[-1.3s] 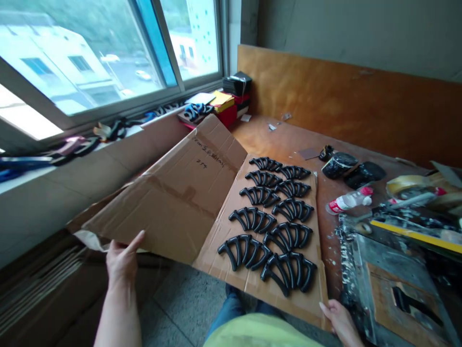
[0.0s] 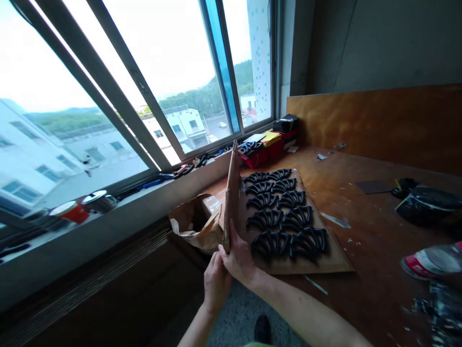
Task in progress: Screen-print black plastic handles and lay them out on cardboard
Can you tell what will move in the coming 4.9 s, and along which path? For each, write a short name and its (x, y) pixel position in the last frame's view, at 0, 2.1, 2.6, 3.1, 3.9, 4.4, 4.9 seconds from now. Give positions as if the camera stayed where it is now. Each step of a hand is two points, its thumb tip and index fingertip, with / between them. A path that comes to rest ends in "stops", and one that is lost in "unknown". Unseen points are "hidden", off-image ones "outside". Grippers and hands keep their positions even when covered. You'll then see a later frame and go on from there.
folded cardboard sheet with rows of black handles: (242, 217) (275, 225) (276, 223) (274, 225) (286, 241) (316, 255) (359, 274)
left hand: (228, 263)/(229, 255) (177, 255)/(191, 261) (250, 265)/(242, 267) (267, 281)/(258, 277) unknown

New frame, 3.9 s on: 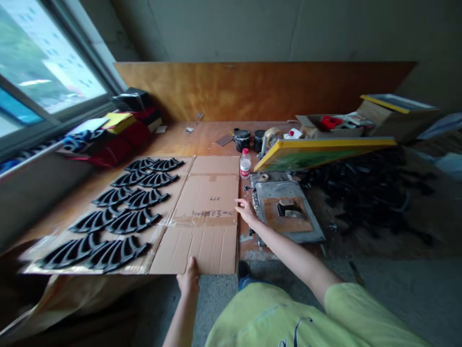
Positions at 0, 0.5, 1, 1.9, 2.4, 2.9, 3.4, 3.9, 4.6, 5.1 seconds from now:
folded cardboard sheet with rows of black handles: (172, 210) (186, 207) (201, 203) stops
right hand: (237, 208)/(235, 201) (319, 240)/(315, 235) unknown

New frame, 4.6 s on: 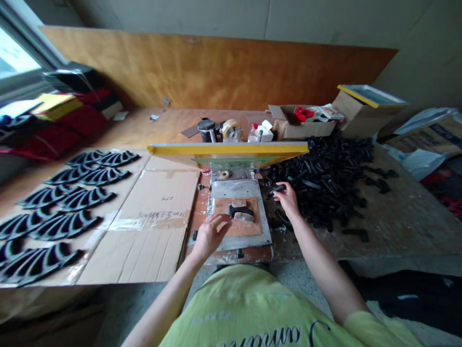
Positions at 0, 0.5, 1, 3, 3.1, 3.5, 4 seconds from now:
yellow-edged screen-printing frame: (231, 156) (231, 155) (236, 205) (231, 156) stops
black plastic handle: (241, 210) hidden hidden (236, 210) (236, 210) (203, 219) (169, 233)
left hand: (230, 222)/(230, 222) (168, 158)/(182, 162) (186, 201)/(197, 202) (172, 155)/(190, 158) (173, 159)/(189, 160) (207, 220)/(209, 226) (180, 211)/(178, 214)
right hand: (277, 191)/(279, 184) (224, 224)/(224, 206) (269, 195)/(265, 191) (244, 209)/(250, 207) (243, 210)/(249, 208) (243, 216)/(243, 215) (269, 200)/(268, 198)

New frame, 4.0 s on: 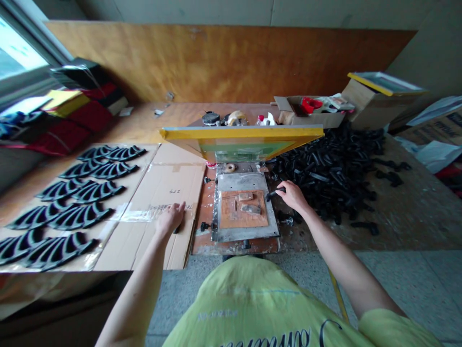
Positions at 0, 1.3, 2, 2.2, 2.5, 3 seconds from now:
yellow-edged screen-printing frame: (242, 144) (242, 144) (242, 144) (242, 144) (242, 144) (238, 202)
black plastic handle: (178, 224) (169, 221) stops
black plastic handle: (275, 193) (242, 203) (242, 203) (242, 203) (242, 203) hidden
left hand: (188, 202)/(186, 206) (188, 182)/(201, 181) (203, 202)/(213, 204) (201, 199)/(213, 201) (182, 162)/(195, 158) (200, 203)/(209, 203)
right hand: (277, 192)/(275, 190) (237, 159)/(239, 163) (237, 157)/(239, 162) (237, 157)/(239, 162) (237, 159)/(239, 164) (275, 184)/(274, 188)

